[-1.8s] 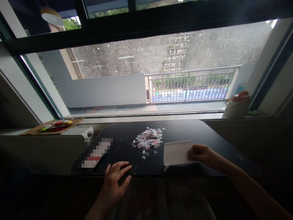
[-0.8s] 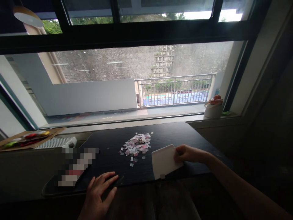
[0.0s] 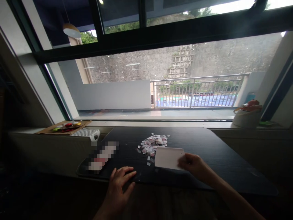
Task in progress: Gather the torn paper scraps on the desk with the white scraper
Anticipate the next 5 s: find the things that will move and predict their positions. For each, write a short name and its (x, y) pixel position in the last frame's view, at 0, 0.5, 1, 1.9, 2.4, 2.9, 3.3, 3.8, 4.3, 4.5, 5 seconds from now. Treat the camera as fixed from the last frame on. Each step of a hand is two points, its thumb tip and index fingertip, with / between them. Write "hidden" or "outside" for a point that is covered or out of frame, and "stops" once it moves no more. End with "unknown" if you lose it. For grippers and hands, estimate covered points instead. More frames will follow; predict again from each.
white plastic scraper: (169, 158) (171, 157) (171, 156) (171, 158) (168, 160) (163, 165) (166, 168) (168, 174) (168, 156) (163, 161) (161, 169)
left hand: (132, 182)/(136, 173) (132, 182)/(137, 173) (132, 183)/(137, 173) (132, 183)/(137, 174) (132, 184)/(138, 174) (132, 184)/(138, 174) (132, 186)/(139, 177) (136, 186)/(143, 178) (142, 175)/(149, 170) (139, 174)/(145, 169) (132, 162)/(135, 154)
right hand: (178, 161)/(178, 162) (179, 161)/(179, 162) (180, 161)/(180, 161) (181, 163)/(181, 163) (176, 168)/(175, 166) (171, 171)/(169, 168) (176, 174)/(173, 170) (178, 180)/(174, 176) (174, 164)/(173, 163) (170, 167)/(169, 166) (170, 175)/(167, 172)

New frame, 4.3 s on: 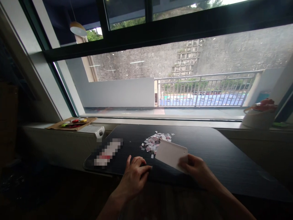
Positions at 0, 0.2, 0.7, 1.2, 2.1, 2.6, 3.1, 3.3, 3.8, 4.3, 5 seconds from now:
white plastic scraper: (172, 155) (166, 160) (165, 167) (162, 170) (186, 151) (186, 151) (189, 162) (190, 164) (182, 164) (185, 174) (179, 176)
pile of torn paper scraps: (156, 142) (156, 142) (156, 142) (156, 142) (159, 142) (162, 142) (157, 145) stops
left hand: (145, 173)/(152, 168) (142, 171)/(148, 167) (136, 160)/(138, 152) (136, 161)/(139, 154) (160, 153)/(163, 148) (156, 153)/(160, 155) (137, 156)/(140, 150) (136, 157)/(139, 150) (137, 159)/(141, 156) (133, 172)/(137, 170) (134, 171)/(138, 169)
right hand: (178, 163)/(177, 163) (174, 166)/(173, 166) (174, 174)/(171, 171) (172, 177)/(168, 175) (191, 159)/(189, 157) (191, 159)/(189, 157) (200, 171)/(199, 171) (198, 174)/(198, 174) (193, 172)/(191, 172) (197, 181)/(193, 179) (190, 181)/(185, 179)

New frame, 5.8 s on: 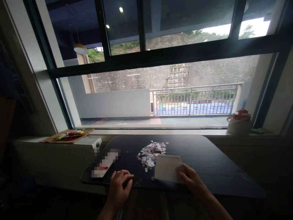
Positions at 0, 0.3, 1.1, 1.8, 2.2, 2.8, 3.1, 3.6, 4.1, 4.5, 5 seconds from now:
white plastic scraper: (168, 169) (165, 170) (163, 169) (161, 175) (166, 171) (165, 171) (167, 171) (166, 172) (164, 171) (163, 173) (166, 170)
right hand: (178, 171)/(176, 172) (174, 175)/(174, 175) (172, 172)/(169, 172) (171, 177)/(170, 178) (175, 172)/(173, 173) (174, 173)/(173, 175) (176, 172)/(174, 174) (175, 173)/(175, 175) (174, 173)/(173, 175) (173, 174)/(172, 177) (178, 171)/(175, 171)

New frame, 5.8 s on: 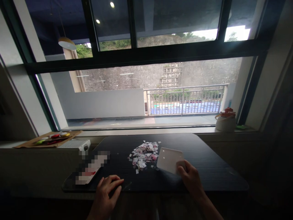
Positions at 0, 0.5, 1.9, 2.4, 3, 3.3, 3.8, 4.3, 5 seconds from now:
white plastic scraper: (170, 161) (166, 161) (168, 160) (168, 160) (165, 163) (163, 162) (181, 165) (181, 172) (166, 174)
left hand: (121, 186)/(123, 182) (121, 186)/(123, 182) (147, 170)/(150, 172) (146, 169)/(148, 171) (136, 170)/(141, 169) (124, 178)/(128, 175) (117, 188)/(120, 184) (116, 189)/(121, 185) (116, 190)/(124, 185)
right hand: (179, 165)/(178, 167) (174, 166)/(174, 169) (175, 164)/(174, 168) (177, 166)/(175, 168) (174, 169)/(172, 171) (172, 166)/(172, 171) (191, 170)/(188, 171) (188, 182)/(188, 186) (175, 181)/(175, 186)

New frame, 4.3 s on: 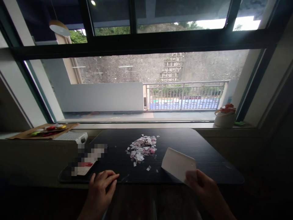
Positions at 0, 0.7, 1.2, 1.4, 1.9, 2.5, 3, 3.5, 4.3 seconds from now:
white plastic scraper: (179, 165) (164, 166) (164, 172) (162, 159) (164, 167) (159, 157) (165, 152) (164, 154) (168, 158)
right hand: (185, 175)/(185, 178) (172, 174)/(172, 178) (172, 175)/(170, 177) (170, 165)/(170, 168) (172, 172)/(171, 175) (167, 160)/(168, 164) (170, 158)/(170, 161) (173, 159)/(175, 165) (178, 163)/(181, 168)

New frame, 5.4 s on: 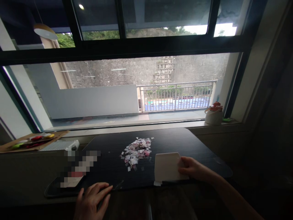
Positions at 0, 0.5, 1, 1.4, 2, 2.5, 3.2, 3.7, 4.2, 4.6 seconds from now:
white plastic scraper: (168, 167) (170, 161) (154, 158) (149, 161) (155, 168) (147, 169) (150, 167) (168, 153) (160, 152) (160, 153)
left hand: (106, 196)/(112, 188) (106, 196)/(113, 188) (107, 197)/(116, 188) (107, 197)/(117, 188) (108, 197)/(117, 188) (107, 197)/(117, 188) (107, 197)/(117, 188) (125, 179)/(133, 175) (129, 165)/(130, 164) (126, 156)/(128, 156)
right hand: (179, 171)/(176, 167) (180, 166)/(178, 162) (161, 165)/(163, 166) (157, 166)/(158, 166) (164, 173)/(164, 173) (156, 171)/(155, 171) (158, 173)/(157, 171) (176, 156)/(175, 157) (167, 157)/(166, 157) (167, 157)/(166, 157)

